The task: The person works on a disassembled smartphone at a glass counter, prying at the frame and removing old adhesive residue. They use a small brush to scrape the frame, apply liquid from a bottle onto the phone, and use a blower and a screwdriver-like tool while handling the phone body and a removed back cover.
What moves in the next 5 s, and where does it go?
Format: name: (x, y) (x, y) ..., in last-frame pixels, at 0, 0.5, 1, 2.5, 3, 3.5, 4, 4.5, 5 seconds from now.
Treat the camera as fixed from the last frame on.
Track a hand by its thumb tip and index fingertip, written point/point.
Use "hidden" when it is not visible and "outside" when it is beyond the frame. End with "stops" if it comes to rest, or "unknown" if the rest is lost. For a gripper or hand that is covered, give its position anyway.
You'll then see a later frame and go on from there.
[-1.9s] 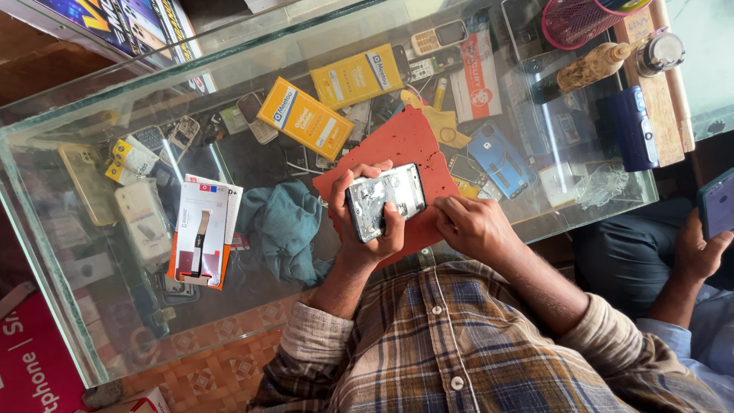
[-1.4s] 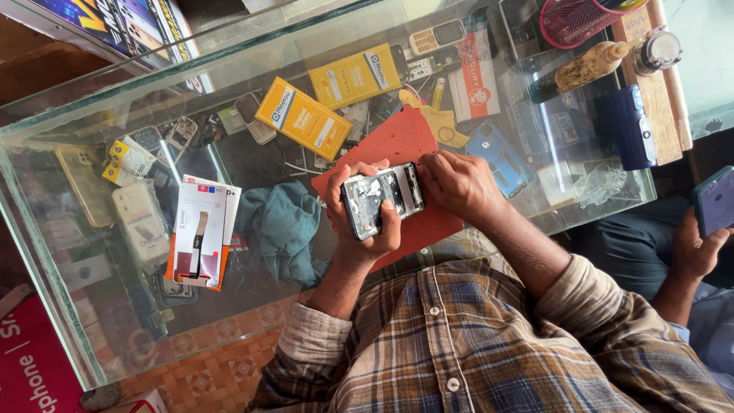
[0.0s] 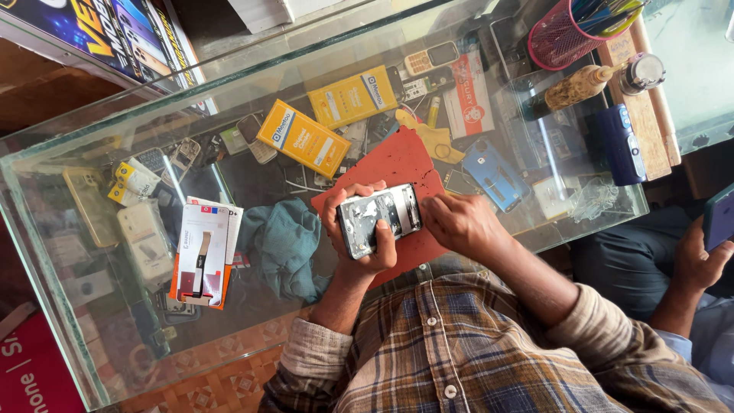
disassembled smartphone frame: (380, 219) (382, 219) (380, 218) (382, 185) (373, 221) (378, 221) stops
small thin metal pry tool: hidden hidden hidden (434, 218) (401, 177) hidden hidden hidden hidden
left hand: (382, 222)/(340, 189) (384, 222)/(346, 188) (381, 222)/(343, 185) (376, 195)/(368, 180) (369, 200)/(355, 164) (378, 199)/(364, 169) (378, 199)/(364, 166) stops
right hand: (424, 215)/(429, 210) (426, 209)/(431, 203) (428, 204)/(430, 196) (435, 227)/(438, 221) (407, 185)/(408, 180) (391, 173)/(392, 168) (399, 207)/(407, 203) (420, 266)/(421, 258) (401, 207)/(409, 203)

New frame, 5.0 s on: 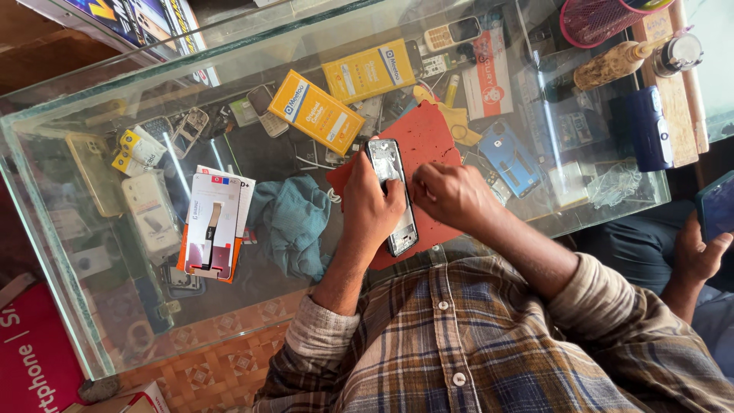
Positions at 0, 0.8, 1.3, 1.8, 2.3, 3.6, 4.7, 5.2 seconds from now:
left hand: (391, 177)/(377, 139) (393, 178)/(378, 142) (392, 178)/(378, 144) (392, 179)/(379, 147) (391, 179)/(380, 148) (395, 175)/(382, 151) stops
right hand: (413, 188)/(422, 184) (404, 149)/(406, 142) (406, 151)/(406, 144) (407, 155)/(404, 144) (407, 158)/(404, 146) (411, 152)/(408, 142) (416, 146)/(417, 140) (409, 150)/(412, 144)

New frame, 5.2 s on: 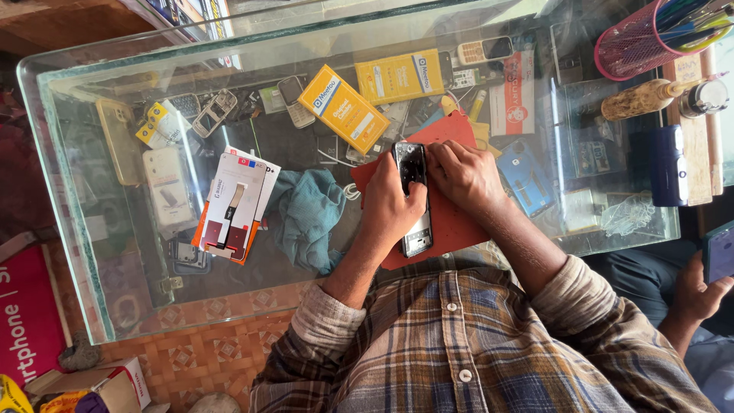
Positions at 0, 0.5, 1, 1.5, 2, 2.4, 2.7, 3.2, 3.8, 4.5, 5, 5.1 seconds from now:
disassembled smartphone frame: (412, 198) (410, 199) (410, 199) (399, 202) (387, 201) (382, 199) (387, 201) (399, 200) (400, 200) (387, 167) (375, 182) (376, 182)
small thin metal pry tool: hidden hidden hidden hidden hidden hidden hidden hidden hidden (451, 180) (423, 164) (423, 163)
left hand: (414, 180)/(405, 158) (414, 180)/(405, 156) (413, 180)/(404, 155) (400, 185)/(393, 167) (391, 184)/(388, 156) (385, 183)/(382, 156) (391, 183)/(386, 158) (401, 183)/(393, 152) (401, 181)/(396, 159) (392, 181)/(377, 164) (388, 196)/(359, 161) (388, 196)/(359, 156)
right hand: (429, 157)/(433, 152) (429, 155)/(435, 151) (428, 159)/(433, 154) (419, 194)/(429, 189) (405, 162)/(413, 156) (399, 170)/(398, 149) (406, 170)/(409, 154) (418, 184)/(430, 183) (433, 253)/(438, 251) (454, 190)/(458, 180) (430, 173)/(434, 166) (427, 172)/(432, 167)

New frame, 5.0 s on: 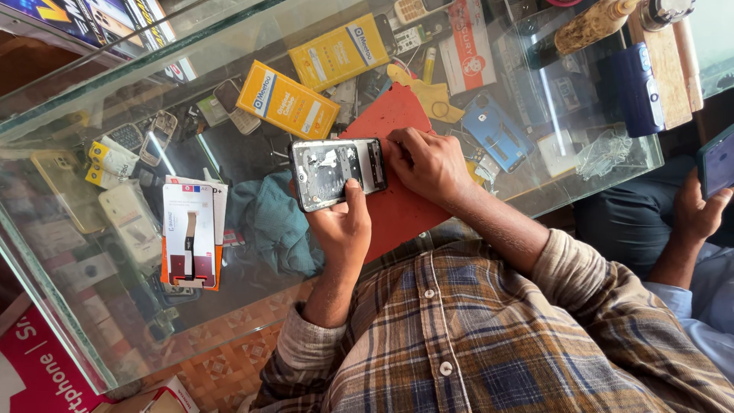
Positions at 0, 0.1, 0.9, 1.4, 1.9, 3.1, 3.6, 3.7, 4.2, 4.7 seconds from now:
disassembled smartphone frame: (337, 172) (337, 172) (341, 180) (341, 178) (342, 178) (358, 177) (361, 174) (361, 173) (367, 179) (371, 178)
small blue-handled brush: hidden hidden hidden hidden hidden hidden hidden hidden outside (420, 95)
left hand: (355, 184)/(315, 154) (354, 183)/(312, 149) (359, 181)/(332, 142) (360, 177)/(325, 147) (360, 179)/(331, 144) (361, 164)/(326, 145) (366, 160)/(337, 144) (365, 160)/(337, 143) (368, 160)/(350, 139) (372, 159)/(346, 133)
right hand: (394, 148)/(396, 141) (390, 148)/(394, 142) (398, 187)/(401, 178) (393, 155)/(399, 148) (392, 164)/(403, 161) unknown

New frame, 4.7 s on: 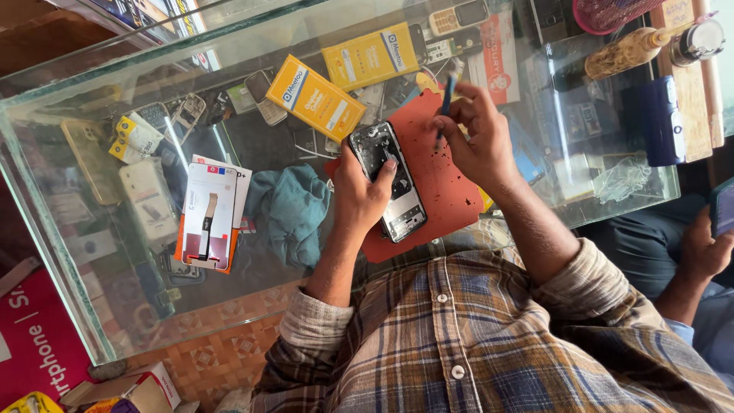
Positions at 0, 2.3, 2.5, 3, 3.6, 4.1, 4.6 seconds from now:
blue screwdriver-like tool: hidden (540, 47) (443, 104) (432, 122) (420, 135) (421, 121) (432, 152)
right hand: (442, 121)/(458, 84) outside (441, 83)/(458, 62) (411, 126)/(409, 114) (400, 137)/(393, 124) (404, 130)/(401, 121) (417, 167)/(416, 155)

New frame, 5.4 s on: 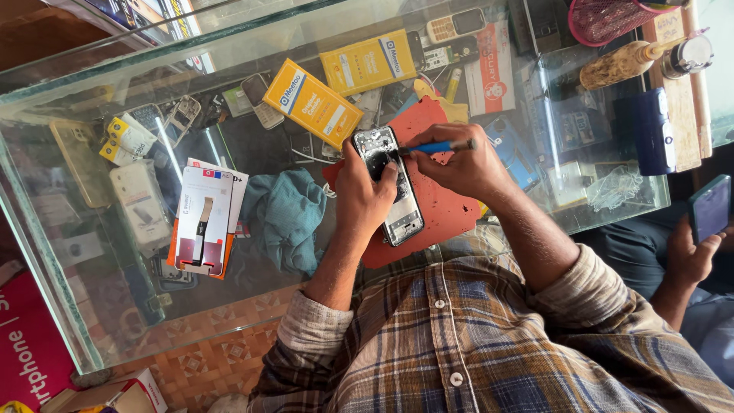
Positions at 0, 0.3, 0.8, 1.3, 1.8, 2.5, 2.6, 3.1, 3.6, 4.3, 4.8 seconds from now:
blue screwdriver-like tool: (436, 147) (437, 139) (442, 138) (444, 163) (448, 190) (451, 197) (453, 204) (456, 183) (457, 180) (426, 144) (426, 144)
right hand: (417, 155)/(410, 143) (410, 149)/(407, 139) (420, 145)/(414, 136) (424, 169)/(416, 155) (430, 196)/(421, 181) (430, 199)/(420, 184) (434, 208)/(423, 192) (434, 185)/(426, 166) (437, 186)/(427, 169) (406, 146)/(396, 125) (407, 147)/(397, 127)

